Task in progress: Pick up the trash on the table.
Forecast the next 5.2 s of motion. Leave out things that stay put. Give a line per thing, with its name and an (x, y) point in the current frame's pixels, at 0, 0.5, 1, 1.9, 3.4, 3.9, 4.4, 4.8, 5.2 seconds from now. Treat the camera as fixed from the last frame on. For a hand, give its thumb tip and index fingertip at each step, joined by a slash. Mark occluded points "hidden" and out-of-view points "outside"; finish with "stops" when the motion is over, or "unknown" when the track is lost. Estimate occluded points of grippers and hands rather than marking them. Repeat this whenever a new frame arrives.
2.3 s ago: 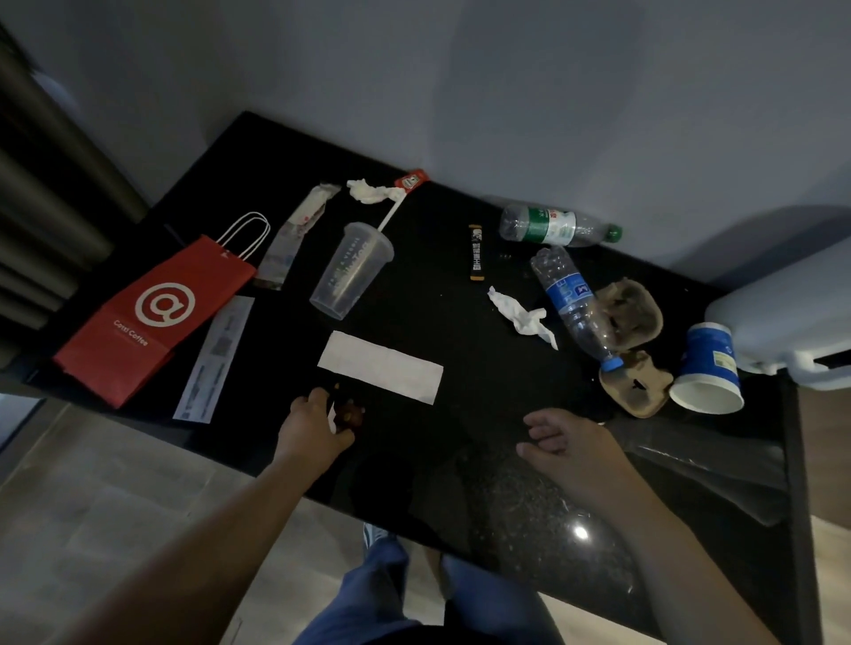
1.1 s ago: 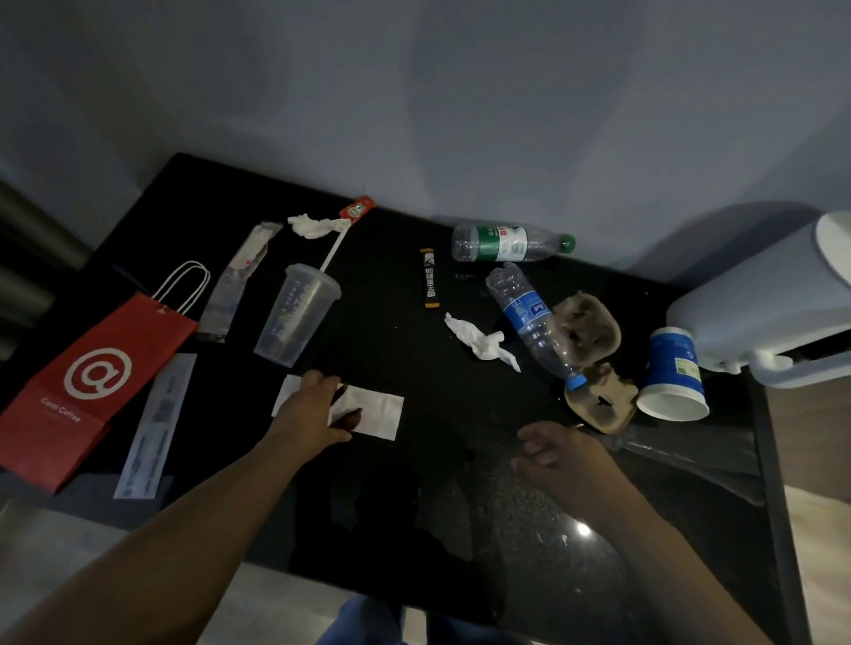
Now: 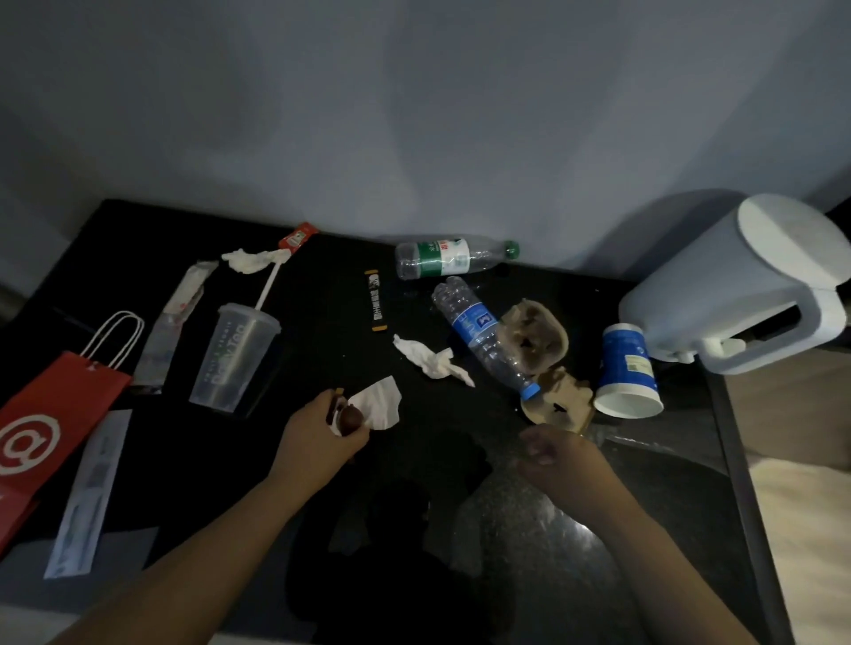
bunch of brown fruit scraps and wrapper: (346, 418) (394, 374) (360, 360) (639, 298) hidden hidden hidden hidden outside
white paper napkin: (376, 403) (420, 353) (385, 331) (767, 257) hidden hidden hidden hidden outside
blue-label plastic bottle: (481, 334) (483, 331) (477, 331) outside hidden hidden hidden hidden hidden
left hand: (369, 428)/(354, 416) (416, 382)/(398, 378) (387, 362)/(366, 367) (733, 332)/(673, 321) unknown
right hand: (515, 461)/(516, 432) (515, 370)/(521, 352) (475, 350)/(495, 323) outside unknown

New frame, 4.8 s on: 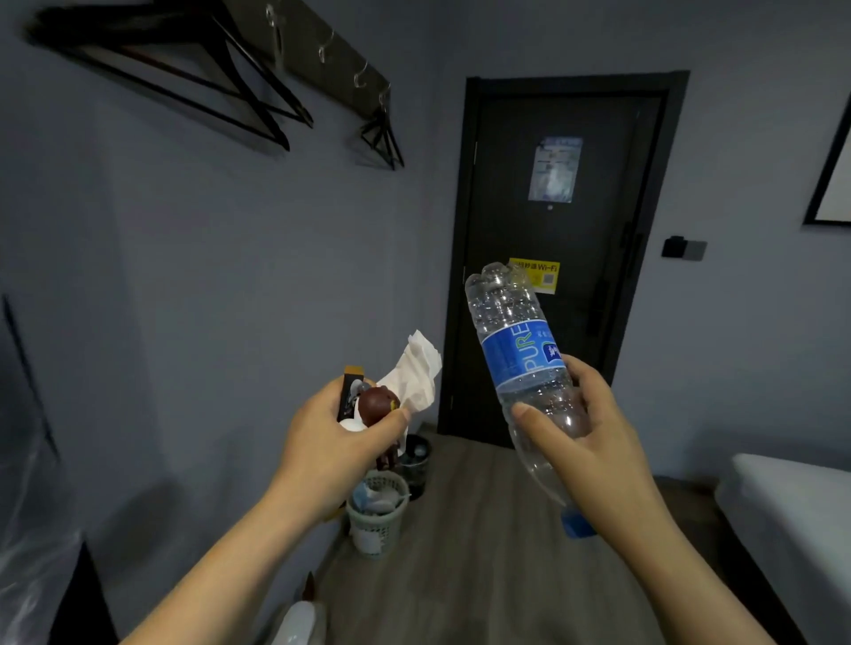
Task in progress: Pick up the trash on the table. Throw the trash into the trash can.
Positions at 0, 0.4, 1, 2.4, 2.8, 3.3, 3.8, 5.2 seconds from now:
bunch of brown fruit scraps and wrapper: (374, 404) (392, 342) (378, 317) (381, 428) (383, 457) (382, 460) (382, 460) hidden
white paper napkin: (414, 374) (413, 331) (390, 314) (384, 438) (374, 461) (374, 461) (374, 461) hidden
blue-label plastic bottle: (528, 378) (484, 316) (436, 294) (423, 403) (422, 426) (421, 432) (406, 427) hidden
left hand: (407, 406)/(380, 409) (409, 343)/(396, 346) (389, 315)/(383, 317) (386, 435)/(379, 435) (387, 464)/(380, 465) (383, 472)/(373, 474) (385, 459)/(380, 462) (420, 233)/(417, 226)
right hand: (520, 409)/(549, 350) (480, 334)/(494, 306) (434, 304)/(441, 289) (422, 408)/(429, 410) (421, 430)/(429, 432) (418, 438)/(428, 439) (410, 435)/(416, 433) (435, 233)/(432, 224)

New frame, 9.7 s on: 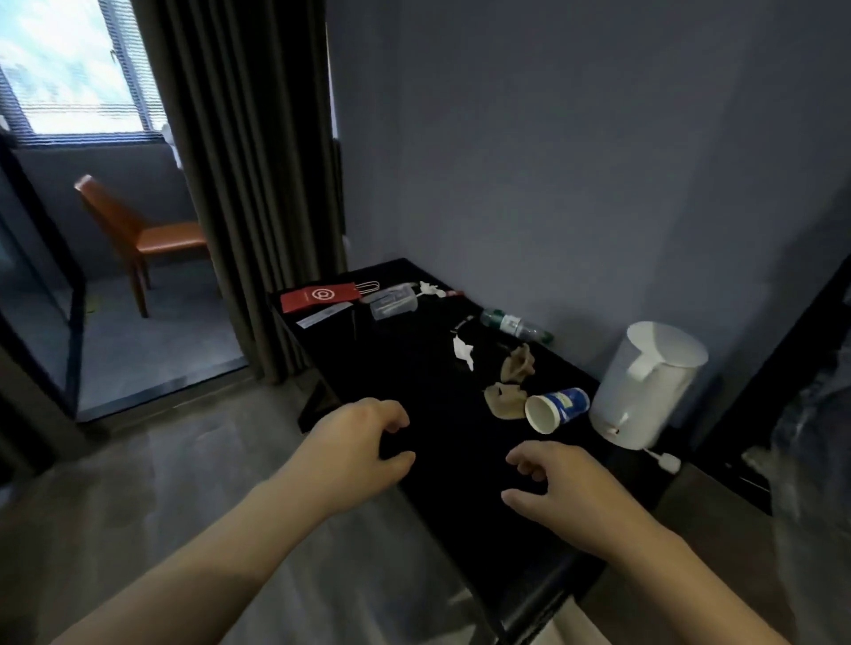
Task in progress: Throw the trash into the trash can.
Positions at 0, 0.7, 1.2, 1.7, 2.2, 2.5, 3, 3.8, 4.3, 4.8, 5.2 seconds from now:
brown cardboard cup holder: (517, 363) (517, 363) (517, 363) (517, 363) (517, 363) (517, 363) (523, 364) (480, 356) (449, 360) stops
blue paper cup: (557, 408) (557, 408) (557, 408) (557, 408) (557, 408) (557, 408) (557, 408) (555, 403) (531, 380) (520, 363) (518, 360)
left hand: (419, 451)/(415, 418) (412, 364)/(418, 352) (424, 344)/(434, 337) (464, 349)/(472, 346) (481, 352)/(488, 351) (496, 353)/(504, 350) (526, 366)/(536, 339) (481, 351)/(493, 336) (455, 356)/(471, 341) (467, 327)/(468, 319) (461, 327)/(469, 325)
right hand: (498, 491)/(498, 450) (473, 403)/(485, 392) (469, 389)/(485, 388) (507, 382)/(521, 384) (508, 384)/(520, 387) (515, 391)/(527, 397) (529, 387)/(545, 392) (536, 388)/(581, 393) (513, 368)/(559, 366) (503, 352)/(546, 347) (501, 350)/(542, 345)

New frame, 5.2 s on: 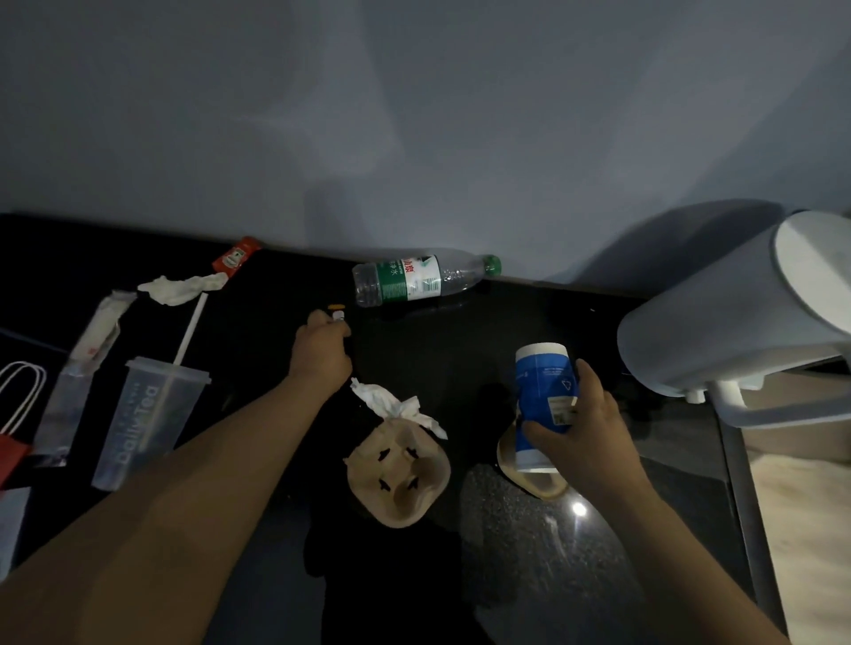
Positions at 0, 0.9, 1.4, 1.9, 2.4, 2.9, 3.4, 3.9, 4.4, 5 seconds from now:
brown cardboard cup holder: (398, 471) (398, 471) (398, 471) (398, 471) (419, 478) (438, 471) outside hidden hidden outside
blue paper cup: (547, 404) (568, 415) (568, 426) (571, 437) (593, 467) (624, 497) outside hidden hidden outside
black and orange coffee sachet: (338, 319) (362, 366) (369, 364) (355, 388) (393, 404) (418, 401) (692, 490) hidden hidden outside
crumpled white tissue: (398, 407) (384, 396) (375, 385) (360, 413) (398, 431) (401, 424) (682, 562) hidden hidden outside
left hand: (341, 354)/(344, 328) (356, 400)/(347, 399) (374, 398)/(347, 363) (355, 422)/(348, 405) (427, 467)/(385, 423) (415, 454)/(402, 430) (692, 592)/(684, 561) unknown
right hand: (524, 423)/(579, 354) (545, 434)/(603, 365) (543, 448)/(604, 374) (548, 462)/(612, 386) (570, 491)/(639, 418) (600, 524)/(682, 455) outside unknown

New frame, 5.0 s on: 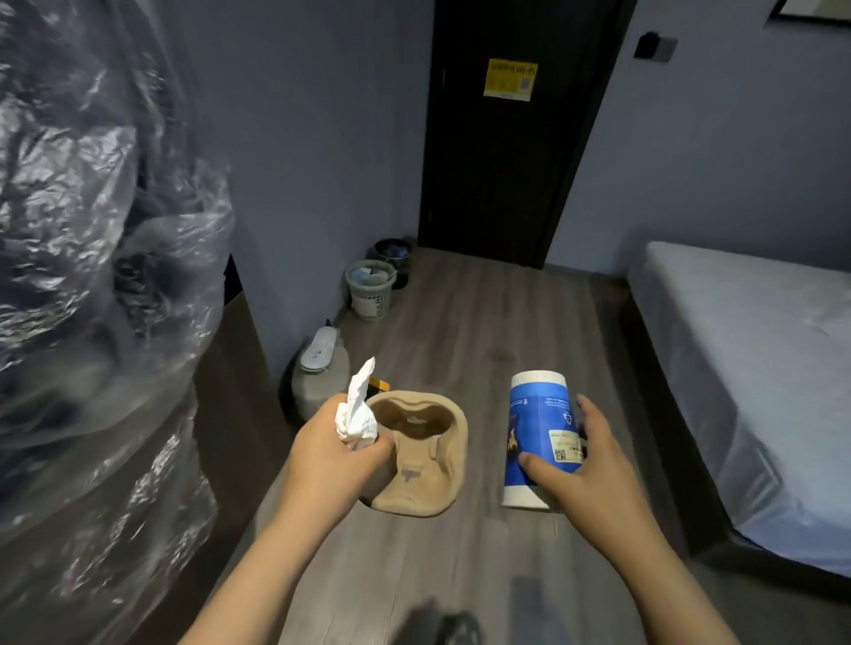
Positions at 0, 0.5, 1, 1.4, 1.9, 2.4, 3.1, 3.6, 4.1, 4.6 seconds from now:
brown cardboard cup holder: (415, 452) (426, 300) (393, 227) (393, 202) (396, 184) (374, 199) (373, 239) (372, 262) stops
blue paper cup: (543, 439) (506, 266) (458, 200) (447, 184) (442, 162) (425, 168) (412, 213) (408, 239) (404, 245) (397, 230)
black and orange coffee sachet: (378, 386) (405, 250) (375, 187) (380, 166) (386, 152) (364, 172) hidden hidden hidden hidden
crumpled white tissue: (356, 411) (379, 293) (359, 227) (366, 203) (372, 185) (354, 203) (359, 246) (358, 269) (366, 275) (366, 275)
left hand: (388, 437)/(377, 418) (409, 281)/(402, 277) (380, 206)/(371, 206) (384, 181)/(376, 182) (389, 165)/(386, 160) (373, 178)/(367, 180) (370, 221)/(364, 224) (371, 245)/(362, 250) (373, 254)/(369, 257) (372, 241)/(370, 244)
right hand: (522, 454)/(578, 390) (495, 277)/(522, 243) (451, 208)/(466, 188) (441, 187)/(457, 172) (437, 164)/(448, 153) (420, 166)/(429, 159) (406, 203)/(411, 202) (403, 229)/(405, 227) (399, 235)/(401, 234) (392, 227)/(397, 225)

